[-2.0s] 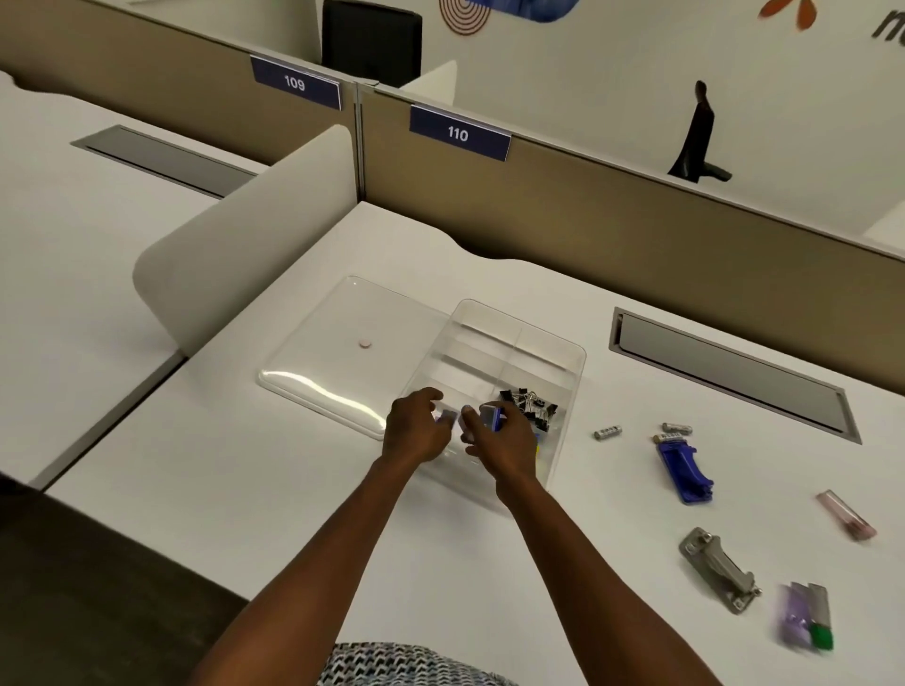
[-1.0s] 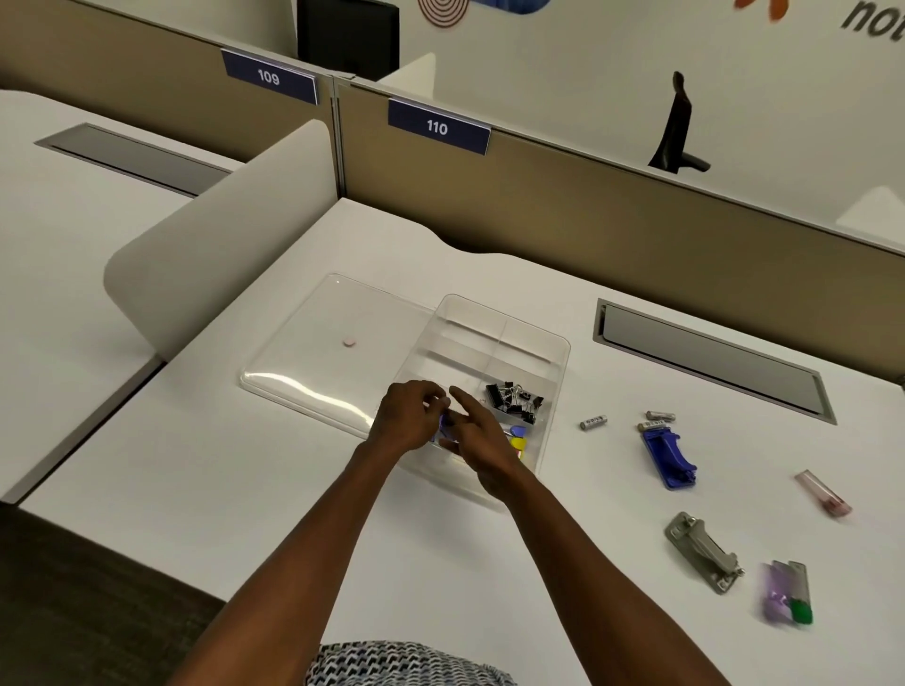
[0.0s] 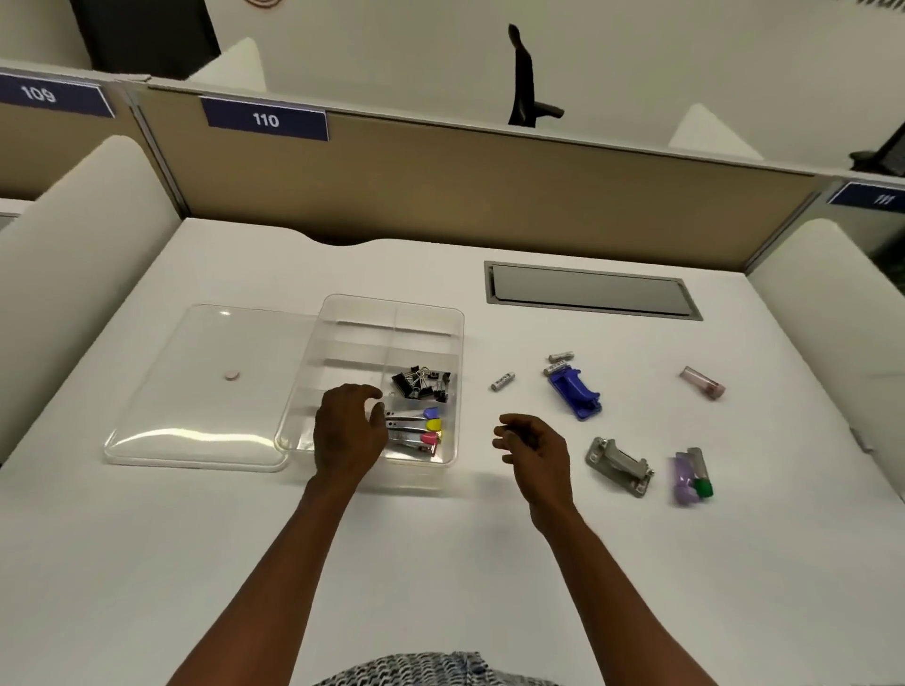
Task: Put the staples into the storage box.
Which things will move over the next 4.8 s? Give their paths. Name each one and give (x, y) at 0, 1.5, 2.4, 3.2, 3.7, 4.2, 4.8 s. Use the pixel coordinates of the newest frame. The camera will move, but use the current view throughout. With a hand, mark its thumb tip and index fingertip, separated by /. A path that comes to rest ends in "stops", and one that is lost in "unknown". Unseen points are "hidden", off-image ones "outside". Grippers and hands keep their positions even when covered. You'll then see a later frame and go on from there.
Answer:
silver battery: (503, 380) hidden (512, 392) (470, 432) (449, 359) (428, 338) (428, 352)
pair of silver batteries: (559, 362) (554, 357) (544, 354) (454, 409) (438, 348) (422, 335) (400, 336)
left hand: (381, 408)/(382, 394) (500, 385)/(510, 387) (512, 392)/(515, 369) (472, 393)/(465, 387) (410, 393)/(391, 372) stops
right hand: (509, 437)/(504, 420) (563, 372)/(556, 368) (563, 359)/(554, 356) (485, 385)/(448, 390) (463, 312)/(433, 332) (414, 300)/(414, 325) (433, 327)/(426, 325)

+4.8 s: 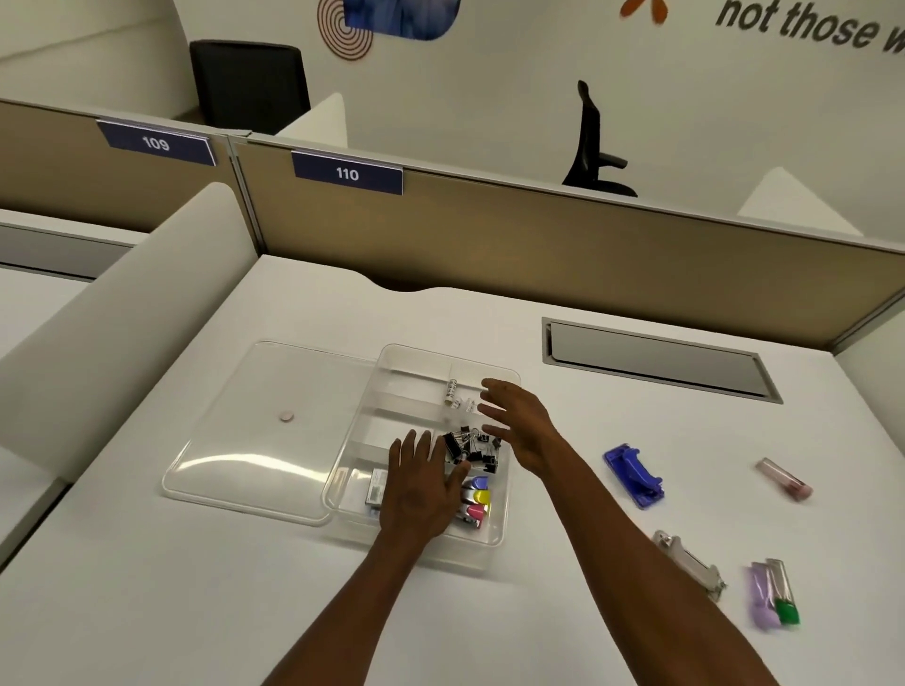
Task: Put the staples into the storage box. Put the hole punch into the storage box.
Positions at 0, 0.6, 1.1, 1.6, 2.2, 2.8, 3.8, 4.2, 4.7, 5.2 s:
grey hole punch: (690, 564) (690, 564) (694, 575) (673, 581) (576, 540) (516, 518) (436, 484) (395, 424) (396, 413) (409, 416)
left hand: (461, 460)/(439, 437) (470, 467)/(462, 463) (576, 602)/(581, 596) (588, 596)/(593, 576) (568, 558)/(556, 503) (509, 544)/(494, 478) (419, 483)/(412, 439) (382, 432)/(379, 411) (380, 429)/(393, 380) (397, 425)/(402, 397)
right hand: (491, 394)/(483, 389) (603, 543)/(598, 531) (689, 599)/(715, 573) (685, 600)/(681, 574) (584, 545)/(569, 536) (521, 518)/(527, 492) (452, 484)/(451, 450) (412, 437)/(407, 402) (419, 435)/(405, 410) (423, 430)/(424, 416)

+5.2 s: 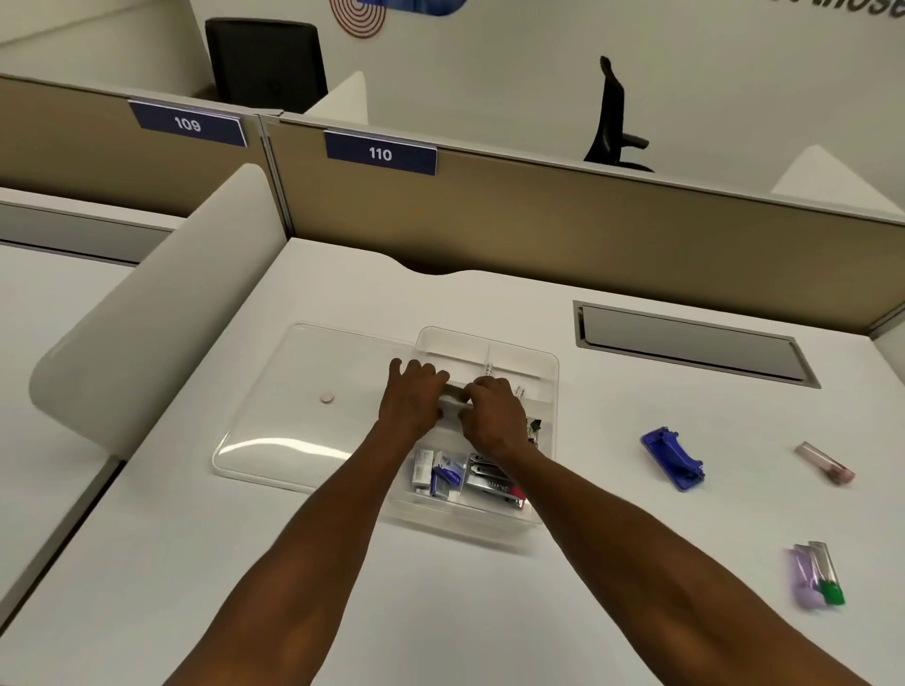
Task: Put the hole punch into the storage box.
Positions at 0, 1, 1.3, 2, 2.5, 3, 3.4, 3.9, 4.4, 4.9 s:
blue hole punch: (673, 458) (673, 458) (651, 456) (608, 459) (539, 438) (468, 423) (449, 416) (449, 418) (441, 418) (425, 416)
left hand: (437, 406)/(442, 378) (470, 413)/(455, 378) (489, 422)/(473, 385) (549, 446)/(533, 403) (537, 464)/(544, 419) (440, 442)/(468, 404) (428, 434)/(449, 400) (444, 440)/(440, 400) (448, 442)/(433, 397) (546, 460)/(546, 425)
right hand: (464, 411)/(464, 398) (638, 445)/(664, 422) (656, 486)/(665, 450) (611, 462)/(623, 438) (536, 462)/(558, 418) (470, 443)/(488, 409) (457, 435)/(471, 409) (452, 451)/(464, 411) (452, 453)/(464, 413) (569, 481)/(577, 451)

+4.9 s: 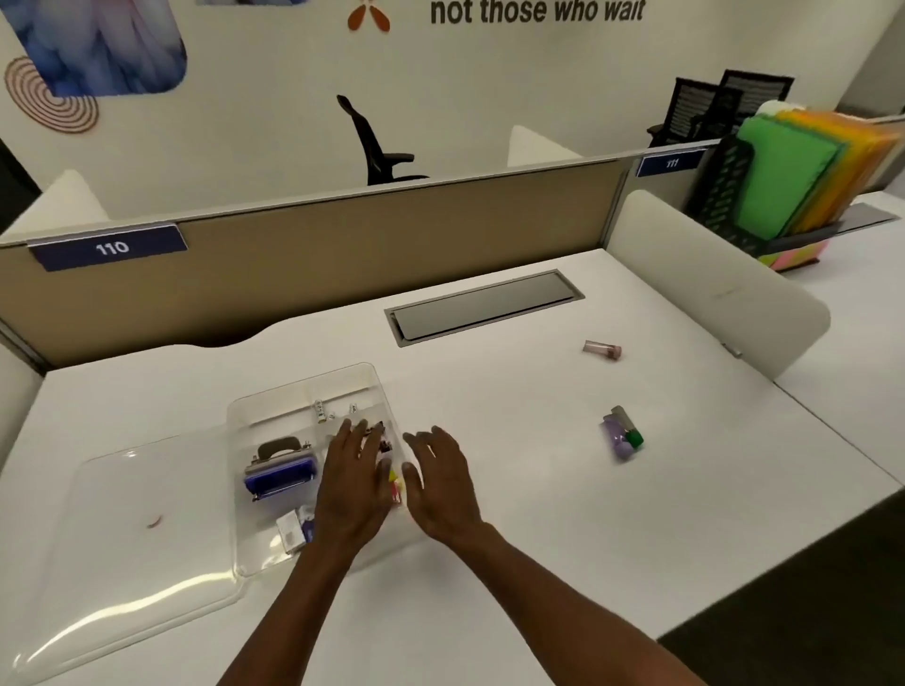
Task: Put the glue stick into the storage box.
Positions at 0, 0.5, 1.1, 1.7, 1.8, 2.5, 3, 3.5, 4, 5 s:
silver battery: (731, 349) (731, 349) (731, 349) (731, 349) (731, 349) (696, 385) (666, 416) (619, 398) (480, 422) (339, 409)
left hand: (385, 456)/(377, 427) (537, 485)/(536, 454) (598, 433)/(589, 406) (595, 432)/(587, 407) (596, 432)/(588, 407) (597, 431)/(588, 406) (597, 432)/(588, 407) (588, 428)/(585, 417) (479, 430)/(479, 420) (339, 417)/(330, 396)
right hand: (411, 463)/(410, 434) (579, 490)/(594, 461) (681, 432)/(698, 408) (700, 398)/(732, 339) (701, 399)/(725, 335) (698, 400)/(712, 374) (687, 418)/(686, 425) (621, 404)/(618, 402) (483, 428)/(473, 422) (366, 457)/(373, 413)

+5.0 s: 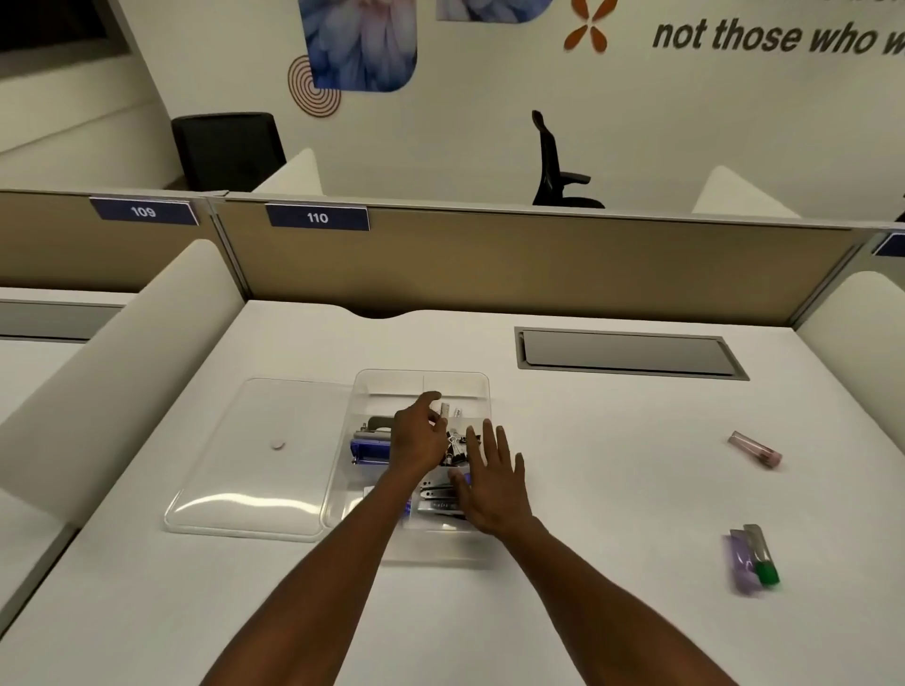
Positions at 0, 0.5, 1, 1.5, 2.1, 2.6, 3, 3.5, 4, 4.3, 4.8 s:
purple tube: (742, 562) (742, 562) (742, 562) (742, 562) (742, 562) (708, 555) (608, 547) (581, 536) (564, 527) (568, 530) (562, 519)
clear tube with green cap: (761, 554) (761, 554) (761, 554) (761, 554) (761, 554) (724, 542) (624, 549) (598, 542) (583, 544) (578, 535) (572, 534)
left hand: (442, 419)/(440, 397) (449, 405)/(446, 393) (447, 409)/(450, 416) (455, 443)/(459, 410) (544, 504)/(551, 482) (599, 542)/(606, 520) (604, 548)/(605, 523) (585, 559)/(575, 510) (573, 546)/(561, 505) (584, 553)/(570, 507) (562, 558)/(572, 507)
right hand: (454, 466)/(473, 427) (451, 470)/(469, 432) (457, 471)/(466, 433) (462, 473)/(472, 431) (659, 547)/(685, 525) (704, 580)/(719, 547) (609, 563)/(616, 543) (588, 570)/(606, 535) (595, 572)/(596, 550) (615, 559)/(614, 542) (727, 492)/(773, 456)

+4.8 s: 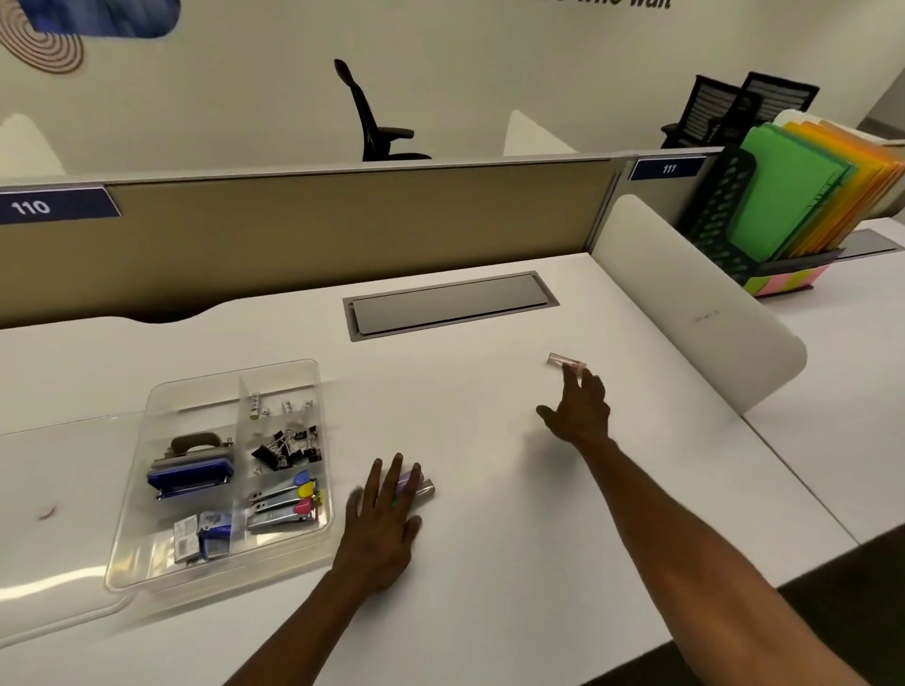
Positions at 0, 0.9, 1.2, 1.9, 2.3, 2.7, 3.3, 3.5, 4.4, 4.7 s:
purple tube: (407, 481) (410, 455) (411, 458) (406, 507) (402, 503) (267, 424) (210, 409) stops
clear tube with green cap: (423, 491) (422, 463) (421, 467) (433, 500) (402, 503) (370, 507) (368, 475) (362, 422) (186, 408) (170, 398)
pink tube: (567, 364) (527, 458) (511, 498) (452, 516) (419, 516) (384, 515) (391, 482) (367, 444) (246, 415) (247, 423)
left hand: (412, 518)/(412, 467) (433, 495)/(405, 439) (420, 493)/(400, 439) (424, 517)/(409, 498) (401, 505)/(399, 485) (273, 440)/(253, 421) (178, 438)/(176, 419) (198, 443)/(198, 429) (212, 407)/(193, 398) (193, 406)/(163, 399)
right hand: (542, 409)/(572, 368) (520, 416)/(540, 359) (498, 435)/(520, 415) (431, 510)/(443, 473) (407, 493)/(416, 485) (355, 526)/(368, 487) (357, 485)/(372, 456) (347, 435)/(364, 408) (213, 443)/(235, 386) (210, 427)/(244, 384)

